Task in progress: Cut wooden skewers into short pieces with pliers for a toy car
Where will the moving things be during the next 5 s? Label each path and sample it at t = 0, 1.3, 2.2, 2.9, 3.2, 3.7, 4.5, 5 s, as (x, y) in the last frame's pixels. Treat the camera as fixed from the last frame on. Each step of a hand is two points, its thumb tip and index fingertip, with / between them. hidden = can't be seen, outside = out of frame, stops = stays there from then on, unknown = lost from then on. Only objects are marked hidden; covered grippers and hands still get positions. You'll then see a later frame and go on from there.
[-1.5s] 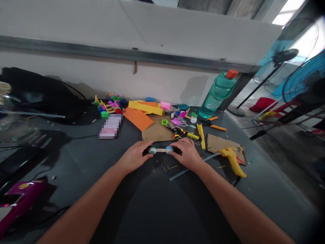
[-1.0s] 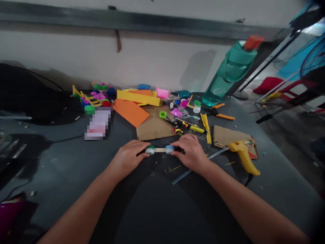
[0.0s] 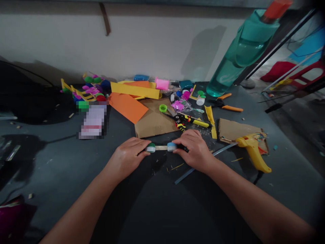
toy car chassis with bottle-cap wheels: (161, 148) (160, 148) (154, 160) (157, 162) stops
left hand: (149, 150)/(155, 144) (148, 155)/(151, 139) (145, 150)/(150, 137) (154, 161)/(150, 172) (158, 163)/(154, 170) (158, 164)/(154, 170) (156, 160)/(153, 169) (160, 164)/(156, 170)
right hand: (174, 148)/(172, 145) (173, 150)/(168, 139) (165, 172)/(157, 161) (164, 163)/(164, 166) (162, 168)/(162, 170) (162, 169)/(162, 172) (165, 162)/(163, 164) (165, 166)/(161, 166)

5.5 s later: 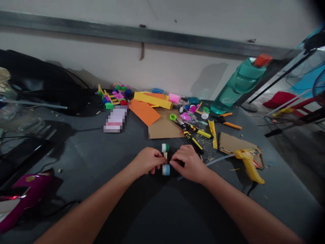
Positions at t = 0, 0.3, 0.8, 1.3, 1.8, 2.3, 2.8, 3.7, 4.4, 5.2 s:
toy car chassis with bottle-cap wheels: (166, 159) (166, 158) (166, 157) (170, 147) (169, 148) (168, 148) (169, 149) (169, 149) (169, 149) (175, 149)
left hand: (168, 159)/(163, 165) (156, 145)/(155, 151) (157, 150)/(167, 142) (157, 149)/(160, 139) (159, 150)/(162, 144) (160, 150)/(165, 144) (160, 150)/(165, 146) (161, 150)/(166, 146) (160, 152)/(163, 142) (170, 153)/(169, 148)
right hand: (171, 161)/(174, 164) (169, 168)/(180, 168) (165, 175)/(175, 165) (181, 153)/(179, 148) (179, 152)/(178, 147) (178, 151)/(177, 147) (178, 150)/(177, 147) (178, 151)/(177, 147) (176, 151)/(175, 142) (178, 147)/(179, 139)

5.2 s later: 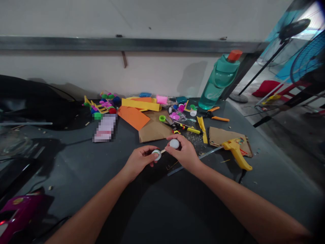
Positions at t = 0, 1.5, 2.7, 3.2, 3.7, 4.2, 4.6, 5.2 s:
left hand: (159, 154)/(160, 150) (152, 159)/(154, 149) (150, 157)/(151, 146) (149, 157)/(149, 149) (150, 158)/(150, 151) (149, 155)/(150, 149) (149, 155)/(151, 149) (149, 159)/(152, 147)
right hand: (167, 148)/(167, 140) (170, 157)/(163, 144) (170, 156)/(168, 144) (171, 153)/(171, 147) (171, 154)/(171, 149) (173, 151)/(170, 143) (173, 151)/(170, 143) (173, 153)/(170, 146)

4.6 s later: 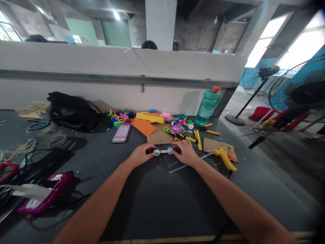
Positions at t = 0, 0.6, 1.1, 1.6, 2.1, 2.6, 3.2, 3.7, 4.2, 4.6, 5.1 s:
left hand: (155, 153)/(156, 150) (155, 156)/(157, 148) (155, 155)/(155, 150) (155, 155)/(156, 151) (156, 156)/(157, 151) (156, 156)/(157, 152) (156, 156)/(157, 152) (157, 158)/(159, 150) (156, 159)/(156, 147) (155, 157)/(156, 146) (148, 145)/(146, 151)
right hand: (174, 152)/(172, 145) (173, 154)/(171, 148) (172, 153)/(171, 149) (172, 153)/(171, 149) (171, 154)/(170, 150) (171, 153)/(170, 151) (172, 153)/(170, 151) (172, 155)/(170, 149) (180, 148)/(175, 142) (188, 140)/(185, 133) (192, 129)/(191, 126)

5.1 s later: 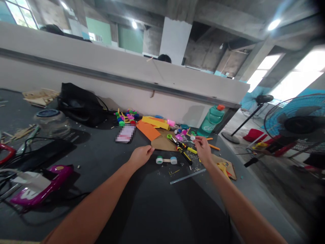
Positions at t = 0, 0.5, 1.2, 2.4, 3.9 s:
right hand: (197, 140)/(196, 137) (184, 158)/(187, 146) (184, 156)/(190, 146) unknown

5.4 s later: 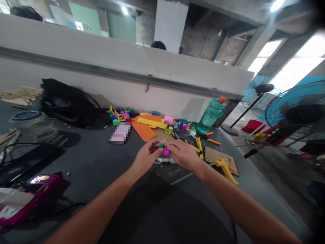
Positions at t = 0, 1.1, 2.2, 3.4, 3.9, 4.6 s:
clear plastic bag of magenta pieces: (165, 150) (175, 133) (182, 129) (185, 134) stops
left hand: (162, 149)/(160, 144) (152, 143)/(152, 143) (146, 142)/(143, 150) (144, 147)/(147, 145) (145, 147)/(147, 145) (148, 146)/(147, 150)
right hand: (171, 150)/(166, 151) (180, 133)/(176, 132) (179, 129)/(182, 131) (169, 133)/(169, 131) (173, 130)/(175, 128) (182, 126)/(183, 125)

